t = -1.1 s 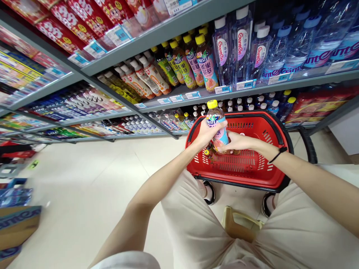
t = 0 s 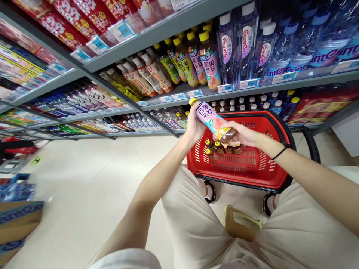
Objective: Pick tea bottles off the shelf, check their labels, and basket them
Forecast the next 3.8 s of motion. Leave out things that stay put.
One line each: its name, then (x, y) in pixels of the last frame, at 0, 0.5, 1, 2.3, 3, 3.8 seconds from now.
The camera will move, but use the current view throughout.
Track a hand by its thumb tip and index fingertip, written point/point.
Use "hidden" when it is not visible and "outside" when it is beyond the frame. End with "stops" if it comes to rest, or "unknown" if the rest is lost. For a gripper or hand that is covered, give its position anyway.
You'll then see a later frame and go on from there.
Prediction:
yellow-capped tea bottle with pink and blue label: (213, 122) (208, 116) (206, 119) (217, 118) (228, 154) (237, 153)
left hand: (199, 101)/(206, 106) (189, 99)/(196, 103) (187, 102)/(191, 104) (204, 109)/(209, 105) (229, 157)/(230, 150) (237, 157)/(238, 150)
right hand: (220, 125)/(220, 138) (224, 116)/(223, 123) (219, 134)/(223, 114) (238, 115)/(231, 135) (248, 138)/(250, 135) (245, 135)/(247, 133)

